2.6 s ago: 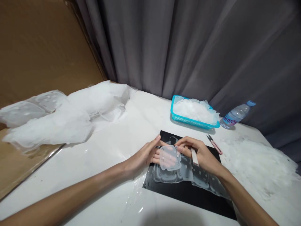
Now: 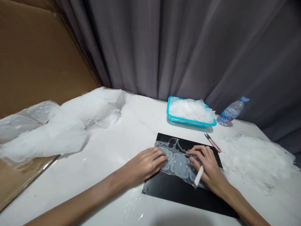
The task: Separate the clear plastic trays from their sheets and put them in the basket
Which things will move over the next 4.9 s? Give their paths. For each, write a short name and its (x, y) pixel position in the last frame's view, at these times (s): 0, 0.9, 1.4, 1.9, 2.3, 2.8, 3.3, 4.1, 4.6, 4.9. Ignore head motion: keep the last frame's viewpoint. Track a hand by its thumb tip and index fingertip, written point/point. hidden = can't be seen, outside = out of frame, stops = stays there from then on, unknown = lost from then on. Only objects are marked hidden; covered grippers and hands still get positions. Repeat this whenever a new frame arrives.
white craft knife: (199, 176) (182, 180) (177, 189) (180, 186) (183, 197) (180, 190) (182, 190) (211, 150) (191, 169) (181, 159)
clear plastic sheet of trays: (187, 164) (187, 166) (185, 168) (188, 169) (189, 169) (188, 170) (187, 169) (189, 170) (187, 172) (191, 174)
clear plastic tray: (164, 159) (163, 158) (162, 159) (162, 159) (162, 159) (162, 159) (162, 159) (180, 136) (166, 162) (168, 162)
clear plastic tray: (197, 177) (197, 177) (197, 177) (197, 177) (197, 177) (197, 177) (197, 177) (190, 171) hidden hidden
left hand: (163, 166)/(171, 162) (153, 188)/(164, 173) (153, 193)/(163, 174) (154, 189)/(161, 175) (154, 188)/(165, 175) (155, 188)/(166, 177) (154, 189)/(164, 176) (157, 173)/(160, 170) (165, 163)/(161, 162) (169, 158)/(163, 157)
right hand: (191, 160)/(186, 155) (165, 173)/(164, 176) (163, 176)/(160, 178) (165, 177)/(162, 180) (164, 177)/(160, 177) (163, 176)/(159, 177) (164, 176)/(161, 178) (192, 134)/(189, 138) (179, 147)/(171, 146) (170, 151)/(172, 155)

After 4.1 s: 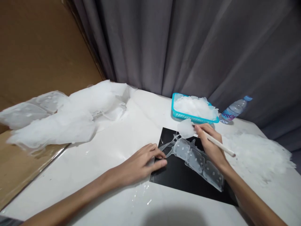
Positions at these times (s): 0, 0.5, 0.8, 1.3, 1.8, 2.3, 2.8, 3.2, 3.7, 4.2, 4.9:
white craft knife: (215, 142) (196, 159) (185, 151) (185, 143) (193, 185) (213, 188) (206, 167) (206, 167) (205, 166) (202, 163) (202, 163)
clear plastic tray: (186, 129) (172, 152) (173, 153) (174, 155) (166, 143) (170, 144) (174, 147) (174, 146) (181, 145) (196, 104) hidden
clear plastic tray: (196, 160) hidden hidden hidden hidden (198, 163) (199, 164) (199, 164) (202, 162) (203, 157) (203, 157)
left hand: (164, 161)/(166, 160) (171, 153)/(166, 153) (174, 149)/(168, 149) (172, 146)/(173, 152) (169, 135)/(168, 138) (167, 132)/(172, 136) (163, 127)/(177, 138) (164, 127)/(177, 137) (178, 136)/(184, 138) (207, 108)/(201, 104) (179, 99)/(179, 95)
right hand: (198, 126)/(194, 131) (185, 138)/(176, 138) (175, 143)/(176, 147) (182, 132)/(181, 129) (188, 166)/(184, 163) (201, 163)/(198, 170) (202, 153)/(202, 153) (202, 152)/(202, 154) (202, 151)/(203, 155) (202, 148)/(202, 153) (202, 148)/(202, 153)

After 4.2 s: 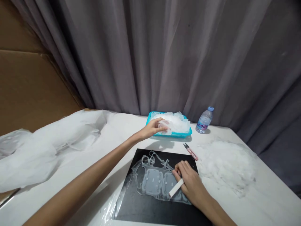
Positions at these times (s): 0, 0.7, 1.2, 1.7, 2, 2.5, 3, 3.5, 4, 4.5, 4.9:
white craft knife: (176, 188) (177, 188) (178, 188) (194, 187) (185, 187) (179, 200) (177, 205) (180, 211) outside (187, 164) (178, 202)
clear plastic sheet of trays: (163, 181) (163, 181) (163, 181) (166, 180) (167, 172) (167, 174) (167, 175) (167, 174) (169, 174) (171, 166) (168, 168)
clear plastic tray: (170, 186) (170, 186) (170, 186) (170, 186) (170, 186) (170, 186) (170, 186) (170, 186) (170, 186) (173, 176) (170, 180)
left hand: (171, 128)/(169, 124) (154, 120)/(155, 117) (158, 121)/(155, 119) (153, 211)/(158, 193) outside/(158, 195) outside/(158, 195) (148, 217)/(158, 196) (147, 214)/(157, 197) (149, 213)/(157, 198) (151, 211)/(155, 205) (148, 168)/(150, 188)
right hand: (176, 169)/(177, 175) (176, 170)/(177, 175) (176, 171)/(177, 176) (182, 169)/(176, 163) (163, 183)/(165, 187) (161, 194)/(159, 197) (159, 196)/(157, 198) (163, 196)/(160, 201) (162, 198)/(155, 194) (172, 152)/(170, 153) (154, 192)/(149, 191)

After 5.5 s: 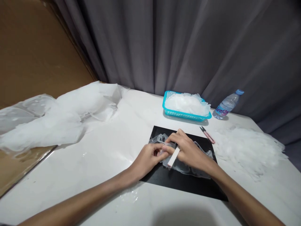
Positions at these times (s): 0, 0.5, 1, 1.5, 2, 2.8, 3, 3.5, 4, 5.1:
white craft knife: (174, 158) (169, 147) (185, 148) (181, 155) (176, 163) (198, 168) (198, 169) (192, 174) (194, 184) (223, 154)
clear plastic sheet of trays: (182, 162) (182, 162) (183, 160) (180, 159) (180, 158) (175, 144) (176, 144) (176, 145) (176, 146) (193, 145)
clear plastic tray: (185, 160) (180, 164) (183, 162) (179, 158) (177, 155) (173, 150) (173, 150) (173, 151) (173, 151) (190, 133)
left hand: (171, 152)/(168, 159) (162, 155)/(168, 156) (168, 147)/(166, 157) (170, 150)/(165, 147) (168, 151)/(163, 147) (171, 178)/(176, 164) (170, 179)/(174, 164) (170, 179)/(173, 164) (170, 179)/(172, 167) (170, 148)/(171, 153)
right hand: (165, 146)/(165, 147) (169, 146)/(168, 147) (172, 148)/(169, 146) (173, 159)/(172, 149) (171, 155)/(168, 148) (179, 162)/(179, 163) (177, 161)/(177, 164) (175, 164)/(173, 165) (175, 165)/(173, 166) (198, 137)/(192, 137)

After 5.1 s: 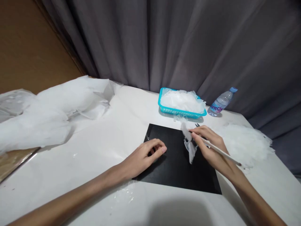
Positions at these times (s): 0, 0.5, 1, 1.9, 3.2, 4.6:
white craft knife: (218, 151) (193, 175) (184, 160) (179, 153) (178, 160) (189, 154)
clear plastic sheet of trays: (189, 143) (180, 142) (176, 156) (170, 151) (170, 143) (174, 144)
clear plastic tray: (186, 131) (168, 149) (164, 156) (157, 153) (169, 165) (162, 149)
left hand: (166, 147)/(166, 151) (168, 147)/(165, 156) (166, 149)/(166, 150) (161, 142)/(156, 146) (162, 174)/(171, 176) (161, 145)/(167, 148)
right hand: (194, 135)/(188, 135) (171, 164)/(162, 161) (175, 143)/(170, 147) (168, 142)/(167, 146) (171, 148)/(173, 153) (171, 142)/(171, 145)

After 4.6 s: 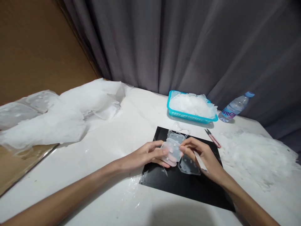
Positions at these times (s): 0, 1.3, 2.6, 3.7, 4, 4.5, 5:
white craft knife: (200, 161) (193, 190) (224, 163) (200, 166) (215, 164) (213, 171) (211, 180)
clear plastic sheet of trays: (184, 154) (184, 154) (200, 152) (183, 145) stops
left hand: (171, 149)/(177, 153) (174, 163)/(174, 163) (190, 167)/(196, 154) (183, 173)/(187, 165) (178, 184)/(185, 167) (180, 197)/(189, 168) (180, 194)/(189, 168)
right hand: (181, 147)/(180, 150) (188, 163)/(177, 156) (219, 148)/(215, 142) (197, 152)/(192, 150) (210, 145)/(200, 144) (191, 164)/(191, 162) (190, 171)/(187, 172)

